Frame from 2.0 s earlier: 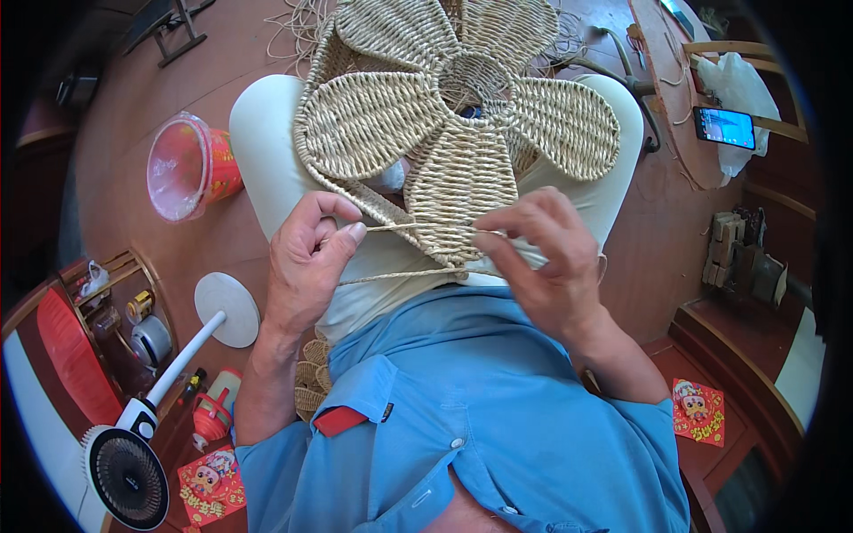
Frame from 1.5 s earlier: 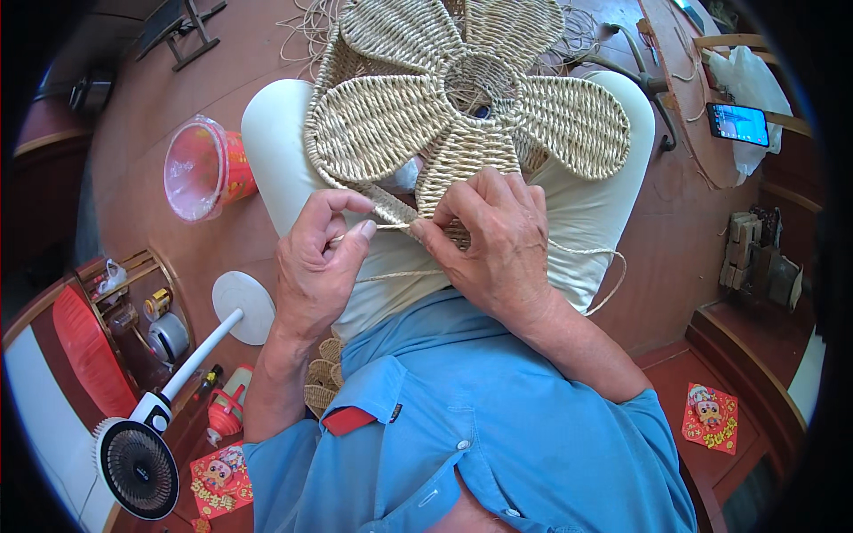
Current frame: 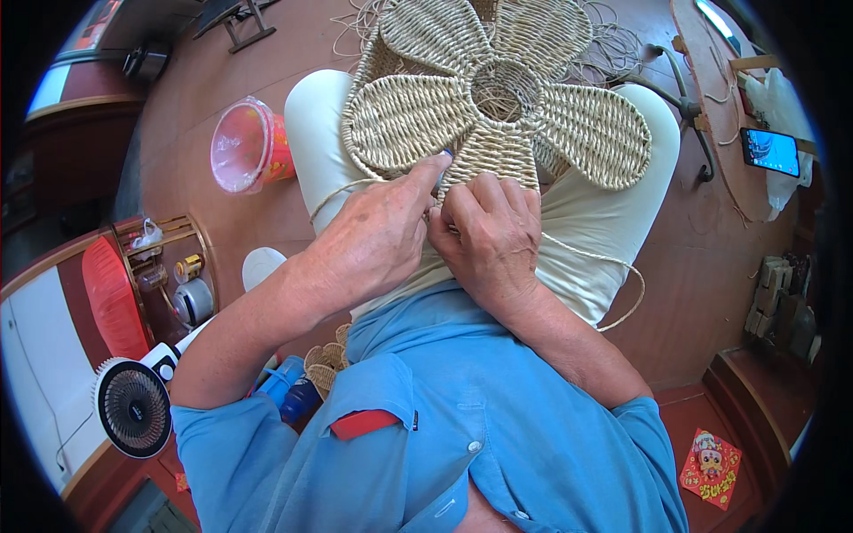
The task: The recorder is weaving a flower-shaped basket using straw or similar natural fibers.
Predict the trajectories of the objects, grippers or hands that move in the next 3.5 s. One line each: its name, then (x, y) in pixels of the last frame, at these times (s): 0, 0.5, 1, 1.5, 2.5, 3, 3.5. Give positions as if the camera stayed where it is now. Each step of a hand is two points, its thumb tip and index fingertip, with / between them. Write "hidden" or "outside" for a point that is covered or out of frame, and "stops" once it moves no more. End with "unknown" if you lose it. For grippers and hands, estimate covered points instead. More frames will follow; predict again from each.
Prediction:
long straw weaving cord: (593, 255) (599, 260) (603, 263) (603, 263) (348, 199) (353, 192) (596, 260)
left hand: (412, 218)/(445, 155) (417, 215)/(441, 175) (431, 206)/(440, 183) (433, 204)/(447, 175) (447, 213)/(452, 166) (431, 208)/(457, 170) (417, 199)/(440, 177)
right hand: (443, 216)/(455, 216) (451, 225)/(468, 223) (464, 240)/(467, 221) (465, 243)/(465, 224) (477, 234)/(473, 217) (467, 233)/(465, 221) (455, 229)/(460, 226)

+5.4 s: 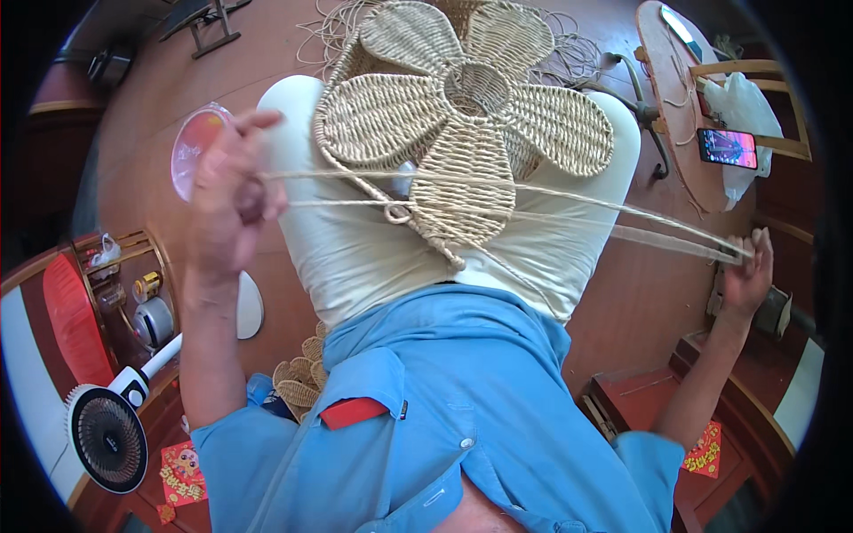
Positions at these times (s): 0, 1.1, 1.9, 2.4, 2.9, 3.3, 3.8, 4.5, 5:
long straw weaving cord: (513, 187) (453, 231) (430, 139) (423, 145) (433, 140) (432, 142) (436, 142) (480, 167) (483, 167)
left hand: (278, 139)/(298, 120) (155, 142)/(163, 134) (388, 208)/(381, 201) (391, 186)/(376, 190) (371, 169)/(371, 157) (403, 215)/(406, 205) (405, 219)/(414, 206) (393, 213)/(392, 203) (394, 217)/(391, 207)
right hand: (764, 227)/(757, 230) (774, 331)/(768, 339) (458, 214)/(446, 201) (416, 198)/(394, 196) (435, 238)/(426, 206) (438, 223)/(426, 201) (440, 218)/(420, 199) (414, 218)/(394, 192) (419, 213)/(404, 185)

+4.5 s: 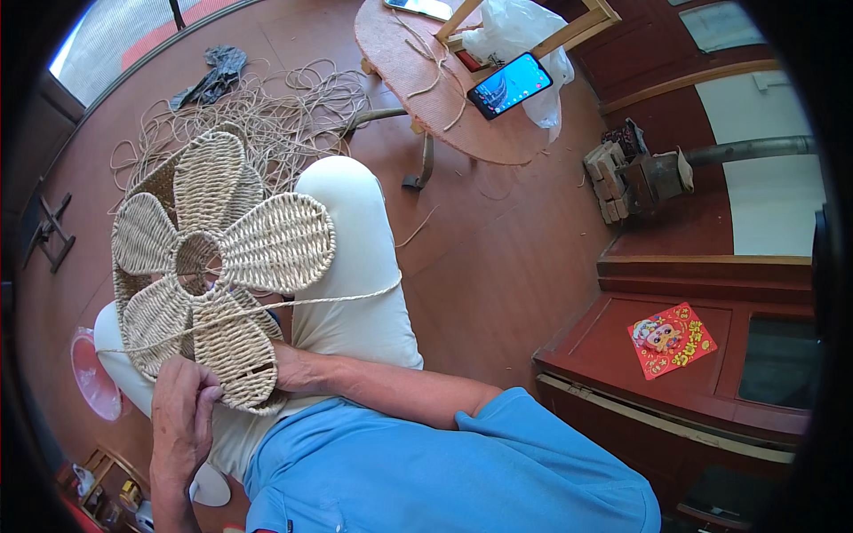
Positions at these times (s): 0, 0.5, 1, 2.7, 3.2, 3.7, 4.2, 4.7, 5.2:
long straw weaving cord: (253, 312) (256, 310) (281, 306) (337, 414) (207, 399) (193, 411) (178, 417) (213, 404) (152, 431)
left hand: (212, 394)/(205, 390) (214, 398)/(206, 394) (290, 449)/(269, 446) (67, 411)/(60, 383) (130, 417)/(149, 421) (82, 427)/(84, 426) (253, 438)/(244, 397) (212, 412)/(208, 402) (225, 392)/(216, 392)
right hand: (230, 387)/(210, 370) (232, 380)/(214, 359) (287, 418)/(266, 374) (382, 350)/(365, 349) (297, 376)/(287, 378) (298, 401)/(291, 399) (272, 423)/(263, 413) (321, 376)/(305, 343) (287, 373)/(258, 336)

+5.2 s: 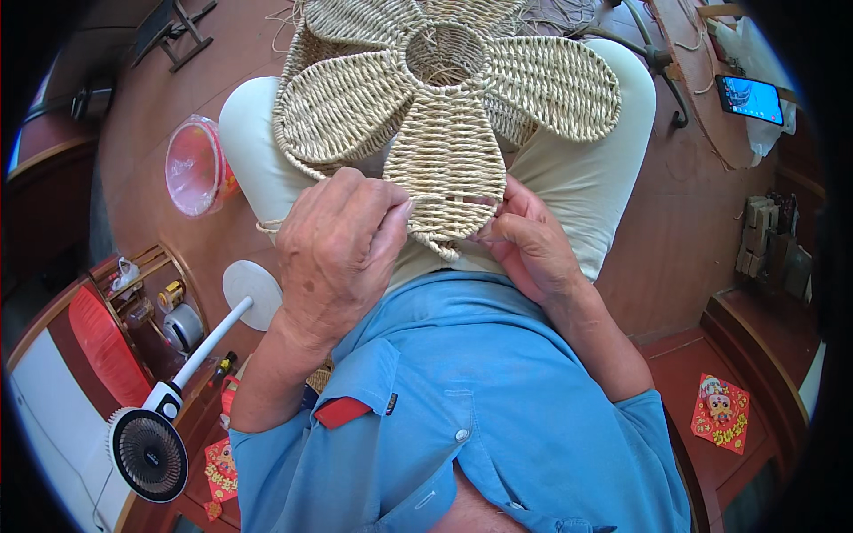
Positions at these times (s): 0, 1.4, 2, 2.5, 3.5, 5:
long straw weaving cord: (267, 228) (274, 208) (276, 211) (291, 212) (446, 168) (449, 277)
left hand: (401, 211)/(393, 206) (394, 203)/(400, 183) (399, 205)/(402, 192) (459, 212)/(464, 195) (123, 155)/(120, 125) (335, 183)/(339, 157)
right hand: (482, 222)/(459, 169) (485, 215)/(455, 178) (490, 216)/(463, 180) (499, 229)/(470, 183) (701, 195)/(673, 161) (521, 211)/(518, 210)

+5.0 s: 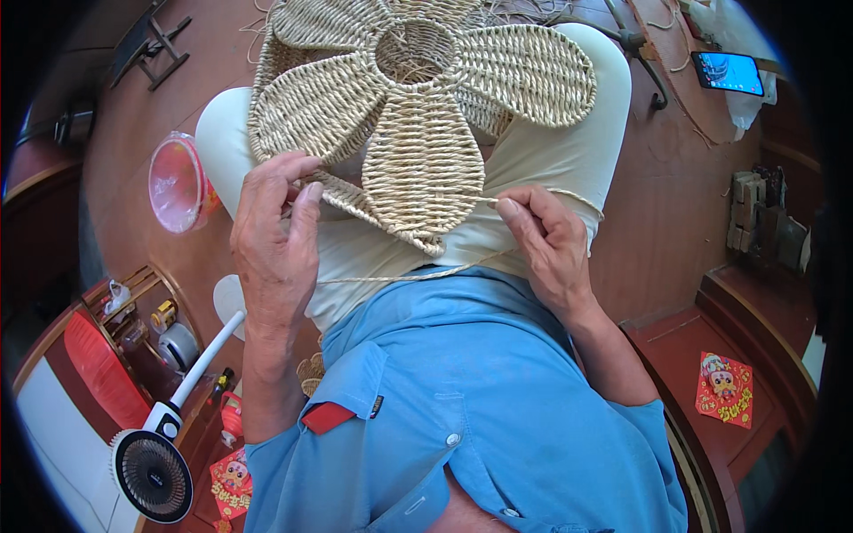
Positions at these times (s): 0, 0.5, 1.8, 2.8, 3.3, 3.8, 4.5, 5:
long straw weaving cord: (433, 274) (436, 279) (286, 274) (258, 252) (256, 219) (260, 215) (437, 251) (245, 201)
left hand: (311, 188)/(314, 162) (396, 203)/(404, 181) (441, 222)/(455, 200) (443, 205)/(440, 193) (444, 203)/(439, 192) (451, 212)/(468, 191) (493, 290)/(498, 237) unknown
right hand: (501, 202)/(499, 201) (475, 198)/(471, 196) (485, 203)/(475, 201) (467, 203)/(459, 198) (472, 197)/(462, 191) (472, 194)/(465, 184) (449, 210)/(467, 186) (482, 179)/(477, 179)

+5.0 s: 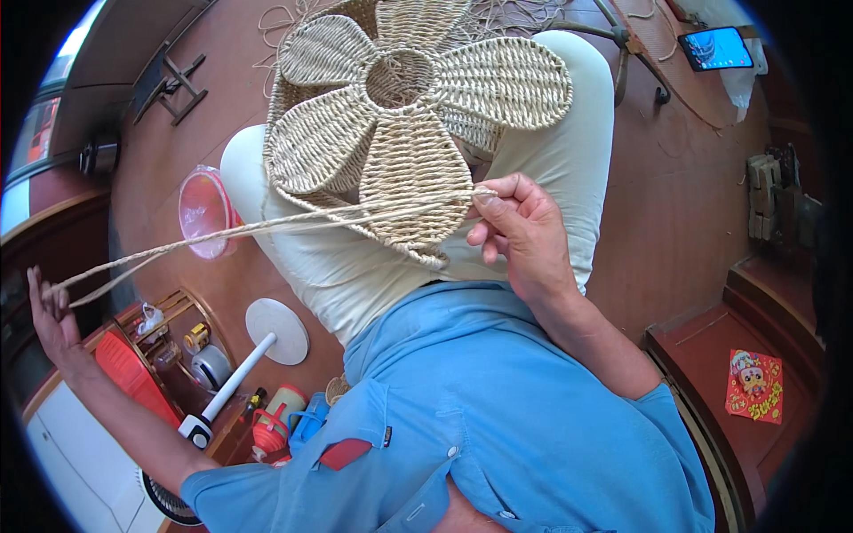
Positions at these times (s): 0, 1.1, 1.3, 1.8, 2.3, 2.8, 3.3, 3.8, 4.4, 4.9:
long straw weaving cord: (267, 225) (378, 257) (291, 262) (480, 244) (483, 245) (475, 261) (471, 257) stops
left hand: (31, 285)/(37, 271) (284, 274)/(291, 282) (116, 287)/(120, 287) (442, 220)/(439, 207) (453, 212)/(447, 203) (445, 216)/(443, 207) (448, 220)/(446, 209) (448, 218)/(447, 207) (423, 218)/(437, 203) (435, 227)/(450, 206)
right hand: (480, 191)/(476, 191) (480, 198)/(473, 194) (480, 200)/(473, 194) (480, 200)/(473, 199) (477, 200)/(467, 200) (475, 207)/(464, 201) (471, 210)/(461, 211) (470, 215)/(457, 213) (467, 213)/(458, 219) (463, 216)/(458, 220)

